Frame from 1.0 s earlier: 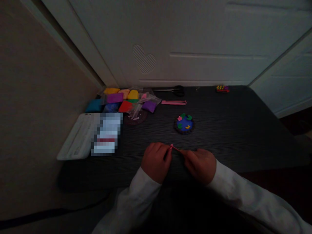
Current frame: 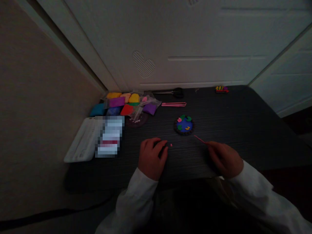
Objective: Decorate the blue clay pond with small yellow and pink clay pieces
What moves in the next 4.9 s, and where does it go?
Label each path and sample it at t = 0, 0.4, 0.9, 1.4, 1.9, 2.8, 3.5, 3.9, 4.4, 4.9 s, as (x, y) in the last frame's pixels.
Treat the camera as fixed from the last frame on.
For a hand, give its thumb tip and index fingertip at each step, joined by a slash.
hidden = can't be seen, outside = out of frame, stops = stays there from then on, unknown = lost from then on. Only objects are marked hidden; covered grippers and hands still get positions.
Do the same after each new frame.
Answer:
pink plastic clay knife: (204, 142) (209, 131) (209, 130) (209, 129) (209, 129) (209, 130) stops
tiny pink clay piece: (171, 144) (170, 144) (168, 144) (158, 148) (162, 142) (158, 146) (167, 147) (181, 153) hidden hidden
left hand: (166, 148)/(167, 141) (172, 147)/(174, 145) (169, 147)/(165, 140) (155, 142)/(157, 150) (162, 147)/(161, 138) (157, 144)/(159, 145) (167, 147)/(167, 141) (180, 154)/(179, 138) (162, 148)/(161, 137) (161, 145)/(161, 139)
right hand: (210, 152)/(206, 144) (213, 138)/(210, 131) (213, 137)/(210, 129) (213, 137)/(209, 128) (212, 137)/(210, 129) (211, 138)/(210, 129) (210, 144)/(207, 135) (186, 158)/(182, 151) (189, 154)/(186, 151) (188, 152)/(186, 150)

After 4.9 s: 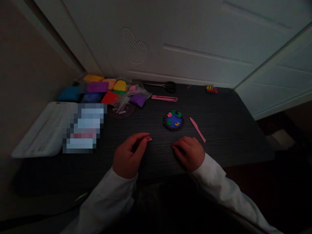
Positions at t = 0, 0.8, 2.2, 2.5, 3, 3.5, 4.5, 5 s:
tiny pink clay piece: hidden hidden hidden (167, 150) (172, 143) (173, 143) hidden hidden
right hand: (176, 148)/(173, 146) (175, 147)/(173, 145) (172, 172)/(169, 147) (171, 175)/(167, 148) (177, 159)/(175, 140) (175, 147)/(174, 142) (172, 161)/(170, 143) (170, 162)/(169, 143)

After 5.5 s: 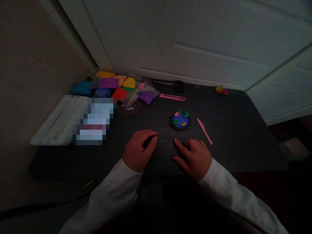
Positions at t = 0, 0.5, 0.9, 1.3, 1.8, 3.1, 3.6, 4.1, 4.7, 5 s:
right hand: (176, 159)/(175, 141) (183, 151)/(180, 137) (182, 152)/(177, 140) (183, 152)/(178, 139) (179, 154)/(176, 140) (177, 153)/(175, 140) (179, 152)/(176, 138) (178, 147)/(177, 138) (176, 140)/(177, 139) (175, 144)/(175, 143)

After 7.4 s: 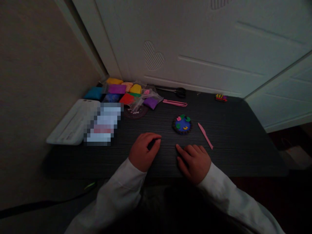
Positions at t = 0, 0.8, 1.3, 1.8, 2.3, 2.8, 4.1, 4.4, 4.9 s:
right hand: (180, 160)/(176, 146) (183, 154)/(178, 148) (179, 150)/(178, 148) (187, 155)/(178, 148) (186, 157)/(177, 149) (187, 157)/(177, 148) (180, 150)/(180, 147) stops

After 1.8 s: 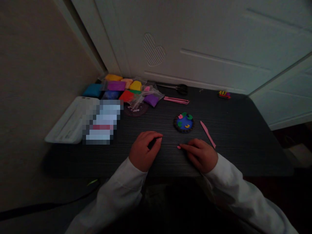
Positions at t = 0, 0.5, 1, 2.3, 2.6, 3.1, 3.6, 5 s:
tiny pink clay piece: (178, 147) hidden hidden (180, 146) (180, 146) (179, 145) (180, 146) (187, 153)
left hand: (161, 140)/(163, 137) (160, 140)/(160, 137) (161, 140)/(161, 136) (161, 140)/(161, 136) (161, 140)/(162, 136) (161, 140)/(162, 136) (161, 140)/(162, 136) (184, 158)/(187, 153)
right hand: (189, 154)/(180, 146) (188, 156)/(178, 148) (188, 156)/(179, 147) (181, 149)/(181, 146) (182, 149)/(180, 144) (182, 148)/(181, 145) (181, 148)/(180, 144) (188, 156)/(193, 150)

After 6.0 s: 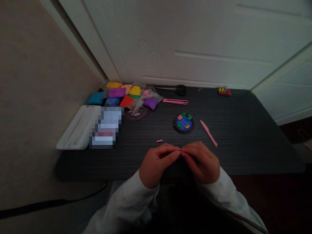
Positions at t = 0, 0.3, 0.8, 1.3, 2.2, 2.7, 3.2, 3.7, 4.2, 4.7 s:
pink plastic clay knife: (209, 133) (209, 133) (209, 133) (209, 133) (209, 133) (209, 133) (209, 133) (208, 132) (195, 150) (191, 154)
left hand: (179, 153)/(182, 153) (179, 154)/(183, 153) (162, 145)/(165, 142) (163, 146)/(166, 144) (163, 146)/(166, 144) (163, 146)/(166, 145) (163, 147)/(166, 144) (165, 148)/(167, 145) stops
right hand: (186, 158)/(181, 151) (186, 158)/(181, 152) (186, 157)/(187, 154) (188, 171)/(184, 148) (188, 169)/(183, 149) (189, 162)/(187, 143) (187, 150)/(184, 148) (207, 133)/(208, 130) (200, 154)/(199, 151) (194, 162)/(190, 154)

